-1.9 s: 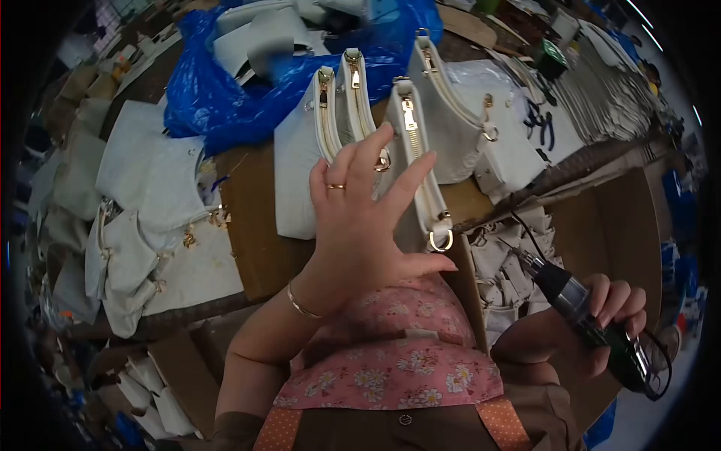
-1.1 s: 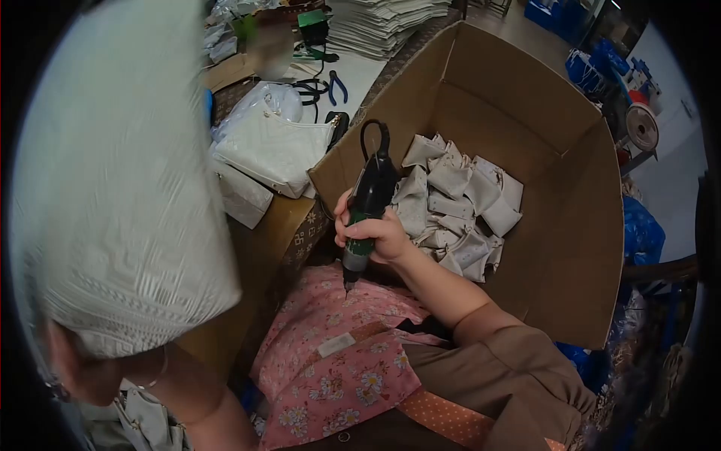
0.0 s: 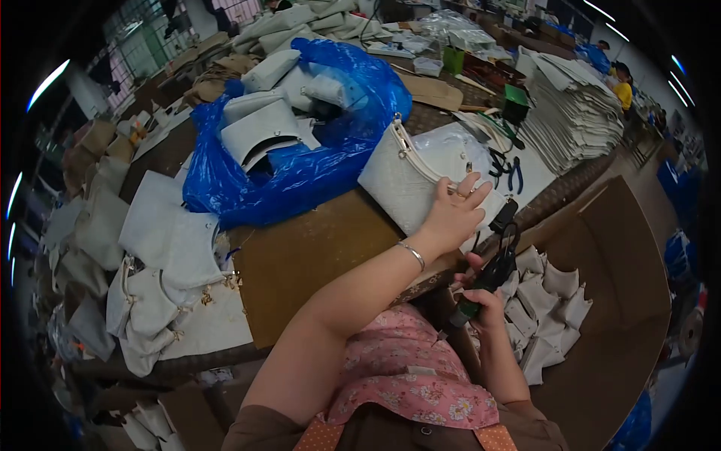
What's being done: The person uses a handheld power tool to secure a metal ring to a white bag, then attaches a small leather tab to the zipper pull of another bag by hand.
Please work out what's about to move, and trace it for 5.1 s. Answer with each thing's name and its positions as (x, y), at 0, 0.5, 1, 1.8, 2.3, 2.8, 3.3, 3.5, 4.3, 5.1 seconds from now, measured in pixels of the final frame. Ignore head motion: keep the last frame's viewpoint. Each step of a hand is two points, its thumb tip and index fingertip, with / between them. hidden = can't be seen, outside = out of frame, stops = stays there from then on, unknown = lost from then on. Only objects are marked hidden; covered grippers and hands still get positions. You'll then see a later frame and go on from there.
green and black electric screwdriver: (484, 284) (468, 242) (377, 288) (398, 282) (413, 278) (376, 212) stops
white handbag with gold zipper: (411, 180) (395, 181) (292, 243) (300, 254) stops
white handbag with gold zipper: (460, 160) (380, 182) (291, 212) (324, 221) stops
black-handled scissors: (498, 163) (498, 163) (498, 163) (498, 163) (498, 163) (498, 163) (498, 163) (492, 149) (444, 60) (122, 420)
left hand: (468, 229)/(479, 214) (441, 212)/(426, 171) (315, 288)/(271, 247) (278, 308)/(245, 277) (268, 303)/(270, 288) (269, 299)/(275, 294) (272, 299)/(276, 292) (270, 296)/(274, 290) (272, 292)/(275, 289) (268, 305)/(271, 301)
right hand: (468, 295)/(472, 256) (451, 238)/(450, 222) (360, 312)/(359, 285) (390, 284)/(384, 247) (404, 270)/(387, 240) (372, 224)/(379, 202) (482, 140)/(478, 131) (499, 163)/(503, 159) (467, 59)/(457, 58) (122, 432)/(132, 426)

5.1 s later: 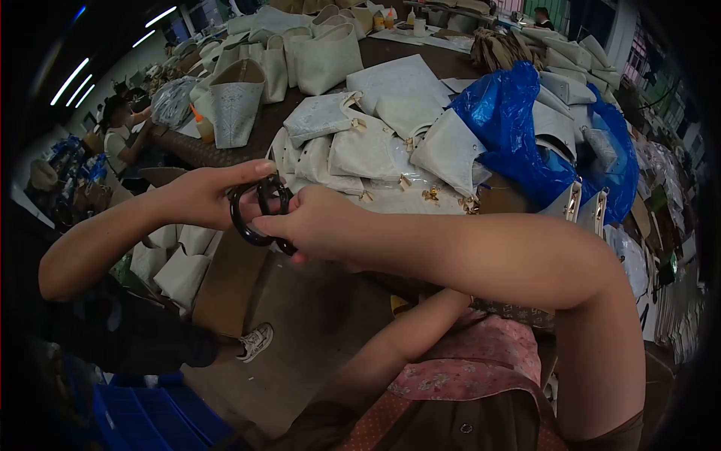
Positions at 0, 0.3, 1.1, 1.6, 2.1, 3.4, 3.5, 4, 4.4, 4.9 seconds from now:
green and black electric screwdriver: (595, 261) (595, 261) (595, 261) (618, 263) (661, 310) (638, 304) (637, 304) (636, 306) (637, 304) (646, 292)
left hand: (513, 252)/(518, 252) (502, 261)/(507, 261) (511, 256)/(519, 258) (454, 223)/(457, 221) (446, 222)/(441, 224) (562, 292)/(560, 306) (562, 291)/(560, 305) (563, 291)/(561, 306) (565, 294)/(562, 308) (582, 238)/(587, 234)
right hand: (252, 227)/(277, 233) (238, 238)/(254, 193) (597, 272)/(598, 267) (618, 270)/(615, 263) (673, 312)/(677, 280) (650, 327)/(664, 301) (649, 326)/(663, 302) (653, 327)/(665, 304) (650, 327)/(663, 307) (658, 316)/(678, 309)

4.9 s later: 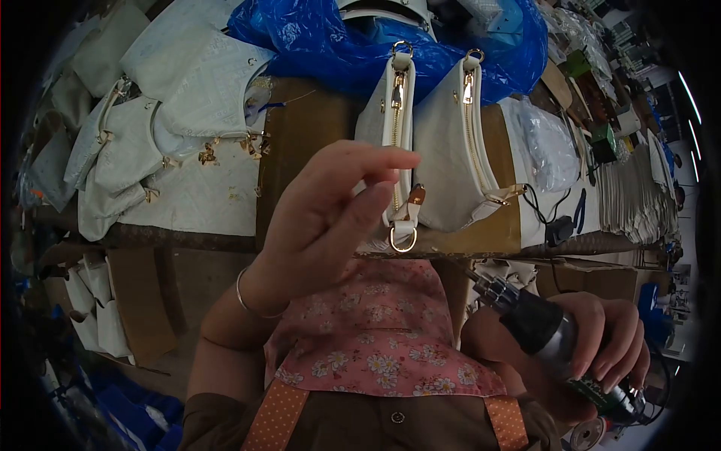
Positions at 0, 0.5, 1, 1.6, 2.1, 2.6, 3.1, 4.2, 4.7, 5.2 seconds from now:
green and black electric screwdriver: (563, 347) (541, 333) (543, 336) (533, 338) (531, 335) (547, 358) (566, 336) (562, 334) stops
white handbag with gold zipper: (386, 135) (386, 138) (387, 139) (388, 142) (389, 143) (385, 151) stops
left hand: (383, 190)/(403, 172) (416, 193)/(434, 188) (416, 192)/(431, 187) (414, 195)/(425, 193) (417, 191)/(430, 188) (395, 188)/(406, 159) (227, 192)/(223, 187) (335, 276)/(338, 270) (418, 300)/(412, 292) (425, 298)/(420, 290)
right hand: (562, 437)/(631, 391) (542, 413)/(612, 388) (531, 421)/(610, 395) (509, 421)/(584, 404) (512, 421)/(586, 400) (562, 408)/(614, 380) (578, 395)/(622, 364) (600, 379)/(632, 329) (594, 370)/(626, 317) (590, 372)/(623, 327)

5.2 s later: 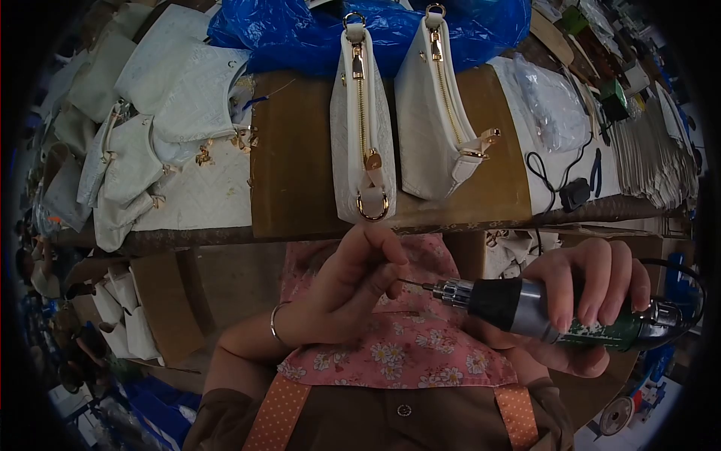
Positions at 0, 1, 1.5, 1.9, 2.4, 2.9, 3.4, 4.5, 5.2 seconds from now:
green and black electric screwdriver: (554, 313) (567, 327) (599, 317) (584, 311) (580, 309) (579, 310) (586, 309) (616, 213) (499, 125)
white handbag with gold zipper: (363, 126) (363, 126) (363, 126) (363, 126) (363, 126) (363, 126) (363, 126) (363, 126) (270, 134)
white handbag with gold zipper: (434, 113) (434, 113) (434, 113) (439, 90) (441, 89) (443, 89) (443, 88) (393, 83) (421, 86)
left hand: (395, 271)/(390, 262) (439, 266)/(449, 254) (485, 138)/(505, 136) (480, 135)/(492, 124) (482, 141)/(493, 130) (481, 136)/(494, 129) (484, 145)/(494, 141) (483, 212)/(452, 107) (290, 221)/(272, 235)
right hand: (597, 366)/(642, 303) (596, 382)/(640, 343) (638, 357)/(666, 347) (603, 378)/(648, 357) (605, 361)/(660, 344) (592, 365)/(651, 343) (591, 359)/(658, 342) (677, 204)/(676, 174) (469, 185)/(492, 112)

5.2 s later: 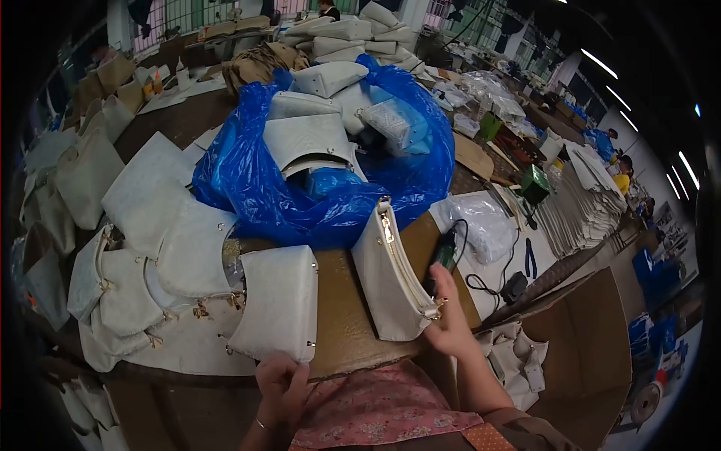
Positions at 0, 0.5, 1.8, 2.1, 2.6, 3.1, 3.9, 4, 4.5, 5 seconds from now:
white embossed handbag with gold rings: (194, 250) (194, 250) (194, 250) (196, 251) (197, 241) (364, 300) (362, 290) stops
left hand: (304, 371)/(291, 382) (270, 358)/(256, 346) (347, 348)/(347, 341) (180, 279)/(160, 269) (161, 295)/(159, 286) (349, 372)/(350, 358) (376, 362)/(383, 338) (377, 363)/(380, 337) (373, 348)/(385, 336) (373, 343)/(385, 334)
right hand: (427, 321)/(435, 269) (383, 331)/(402, 286) (584, 326)/(584, 268) (424, 350)/(399, 321) (400, 349)/(383, 314) (353, 387)/(349, 349) (397, 378)/(394, 345) stops

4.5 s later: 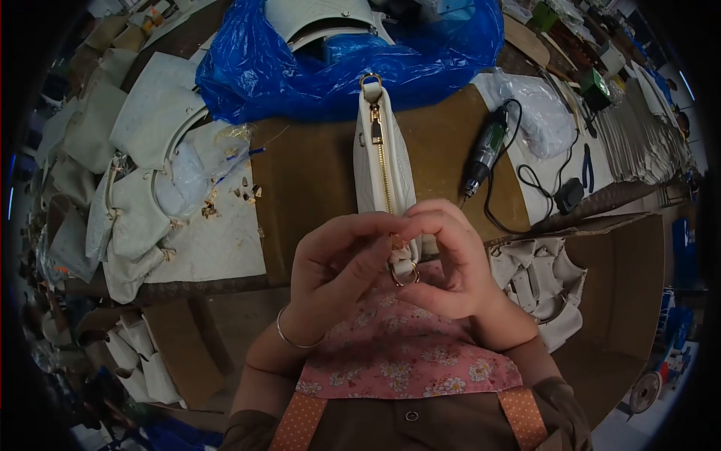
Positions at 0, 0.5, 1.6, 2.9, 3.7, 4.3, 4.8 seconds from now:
white patterned handbag with gold rings: hidden hidden (97, 196) (371, 175) stops
left hand: (378, 243)/(398, 227) (377, 236)/(398, 223) (89, 214)/(80, 216) (366, 270)/(374, 223) (396, 261)/(386, 251) (370, 269)/(376, 253) (365, 260)/(369, 244)
right hand: (402, 293)/(406, 238) (406, 290)/(410, 236) (628, 243)/(619, 185) (384, 264)/(391, 254) (401, 269)/(402, 250) (394, 269)/(389, 252) (389, 261)/(381, 255)

